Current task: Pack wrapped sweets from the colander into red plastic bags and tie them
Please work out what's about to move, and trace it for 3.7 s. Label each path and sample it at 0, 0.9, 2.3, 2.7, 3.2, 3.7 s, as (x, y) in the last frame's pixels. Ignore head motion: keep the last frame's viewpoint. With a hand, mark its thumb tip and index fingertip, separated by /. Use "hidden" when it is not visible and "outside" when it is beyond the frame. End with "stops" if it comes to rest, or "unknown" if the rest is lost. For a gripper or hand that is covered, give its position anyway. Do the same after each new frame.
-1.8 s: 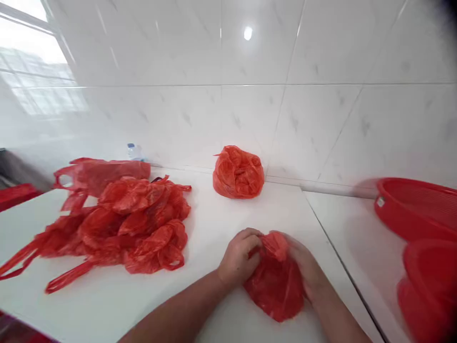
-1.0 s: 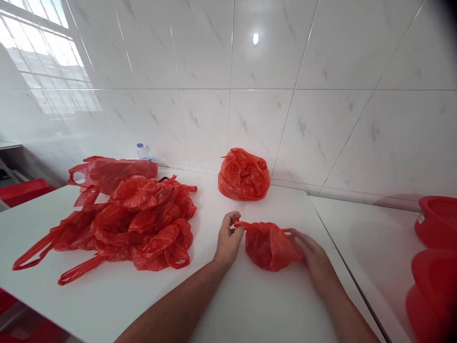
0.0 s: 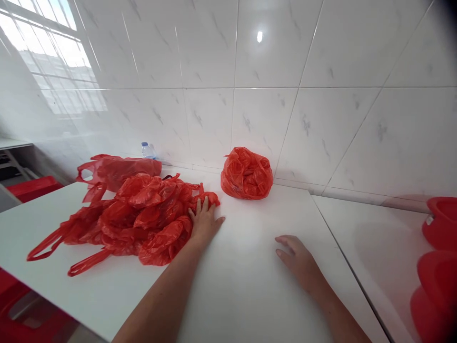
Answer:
red plastic bag: hidden hidden (256, 195) (275, 220) (291, 233) (288, 231)
bundle of red plastic bags: (246, 174) (246, 174) (244, 182) (257, 186) (268, 186) (272, 183)
left hand: (223, 218)/(216, 205) (247, 237)/(250, 226) (252, 218)/(248, 193) (243, 209)/(245, 201) (268, 221)/(278, 213) (262, 203)/(272, 197)
right hand: (280, 250)/(276, 241) (253, 202)/(252, 190) (261, 201)/(265, 196) (298, 232)/(301, 223) (296, 234)/(293, 227) (299, 255)/(294, 252)

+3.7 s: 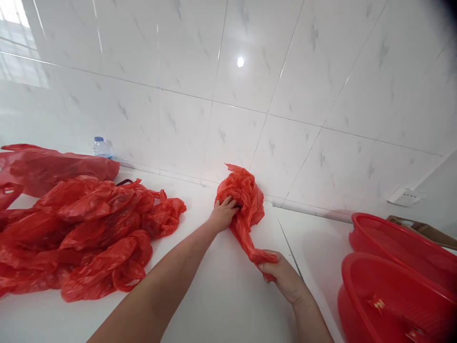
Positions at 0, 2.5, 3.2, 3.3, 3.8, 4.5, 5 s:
red plastic bag: (251, 243) hidden (252, 265) (247, 268) (246, 239) (251, 246) (238, 241)
bundle of red plastic bags: (241, 195) (233, 192) stops
left hand: (231, 215)/(240, 209) (217, 206)/(220, 198) (220, 245)/(224, 239) (214, 240)/(216, 242) (212, 238)/(207, 248) (217, 268)/(211, 269) (196, 222)/(189, 230)

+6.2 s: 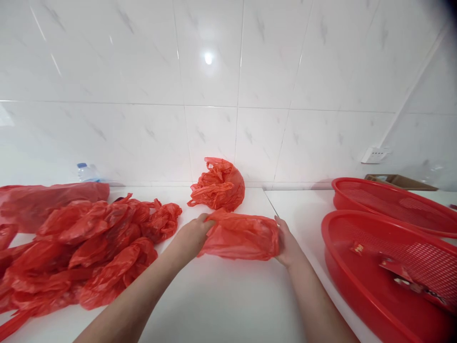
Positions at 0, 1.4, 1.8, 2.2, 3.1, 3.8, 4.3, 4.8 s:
red plastic bag: (239, 237) (233, 253) (236, 261) (233, 253) (231, 240) (230, 242) (228, 245) (228, 245)
red plastic colander: (393, 270) (393, 270) (393, 270) (393, 270) (393, 270) outside outside outside
handful of wrapped sweets: (397, 270) (397, 270) (397, 270) (397, 270) (397, 270) (397, 270) (397, 270) (373, 318)
left hand: (205, 237)/(219, 226) (205, 265)/(223, 254) (230, 249)/(236, 242) (229, 258)/(222, 233) (233, 255)/(237, 253) (236, 259)/(241, 256) (348, 303)/(336, 288) (340, 309)/(332, 293)
right hand: (274, 216)/(264, 224) (253, 233)/(248, 238) (262, 226)/(253, 231) (248, 230)/(247, 231) (376, 301)/(382, 287) outside/(370, 332) outside (369, 340)/(369, 292)

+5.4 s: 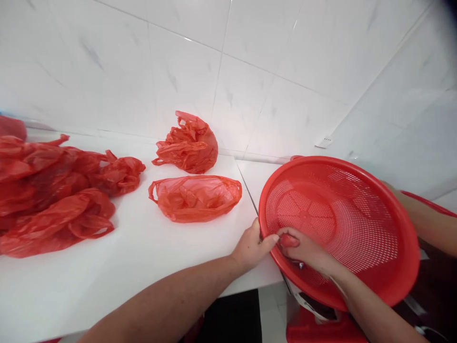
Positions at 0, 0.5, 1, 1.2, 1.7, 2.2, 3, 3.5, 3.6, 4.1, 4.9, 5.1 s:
red plastic colander: (337, 232) (336, 228) (326, 219) (321, 222) (315, 217) (324, 224) (322, 223) (295, 202) stops
handful of wrapped sweets: (288, 241) (289, 232) (240, 187) (212, 184) (198, 197) stops
red wrapped sweet: hidden hidden hidden hidden (297, 251) (300, 244) (289, 215) (245, 200) (231, 199) (196, 191) (210, 190) (210, 190)
left hand: (276, 237)/(271, 224) (278, 235)/(272, 219) (274, 230)/(269, 220) (273, 231)/(274, 226) (273, 231)/(268, 217) (272, 230)/(268, 224) (276, 235)/(270, 222) (274, 266)/(278, 255) (260, 270)/(264, 263) (157, 193)/(142, 178) (160, 191)/(147, 184) (160, 176)/(155, 169)
right hand: (283, 249)/(277, 236) (284, 238)/(281, 229) (240, 192)/(234, 183) (216, 192)/(206, 184) (239, 188)/(236, 184) (300, 254)/(296, 251) (287, 220)/(279, 213) (246, 204)/(235, 189) (232, 204)/(220, 190) (197, 192)/(186, 175) (231, 184)/(234, 192) (235, 171)/(237, 180)

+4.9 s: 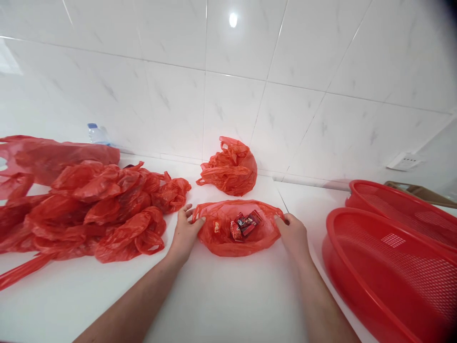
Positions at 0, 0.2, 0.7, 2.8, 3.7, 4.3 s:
red plastic bag: (237, 229) (238, 223) (246, 220) (231, 255) (234, 254) (235, 258)
left hand: (205, 215)/(194, 205) (207, 201)/(203, 193) (195, 168)/(192, 157) (224, 227)/(216, 231) (234, 216)/(246, 215) (230, 232)/(245, 223)
right hand: (276, 215)/(280, 223) (283, 202)/(284, 212) (329, 174)/(325, 176) (239, 231)/(228, 236) (240, 223)/(234, 223) (236, 240)/(237, 215)

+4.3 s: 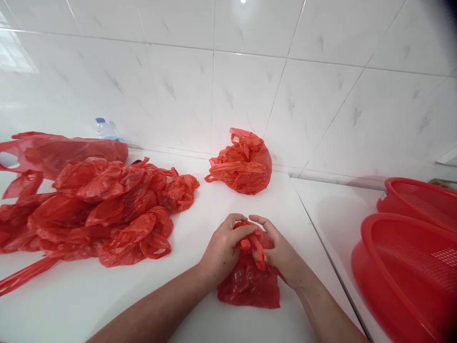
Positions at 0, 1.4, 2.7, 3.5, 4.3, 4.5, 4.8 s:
red plastic bag: (249, 273) (259, 274) (254, 238) (246, 256) (151, 180) (164, 180) (164, 180)
left hand: (242, 240)/(260, 231) (252, 254)/(272, 252) (224, 211)/(231, 215) (259, 283)/(256, 222) (174, 203)/(175, 193) (194, 182)/(194, 176) (224, 176)/(227, 164)
right hand: (250, 252)/(250, 219) (261, 238)/(259, 235) (298, 219)/(307, 218) (254, 231)/(248, 227) (259, 225)/(255, 224) stops

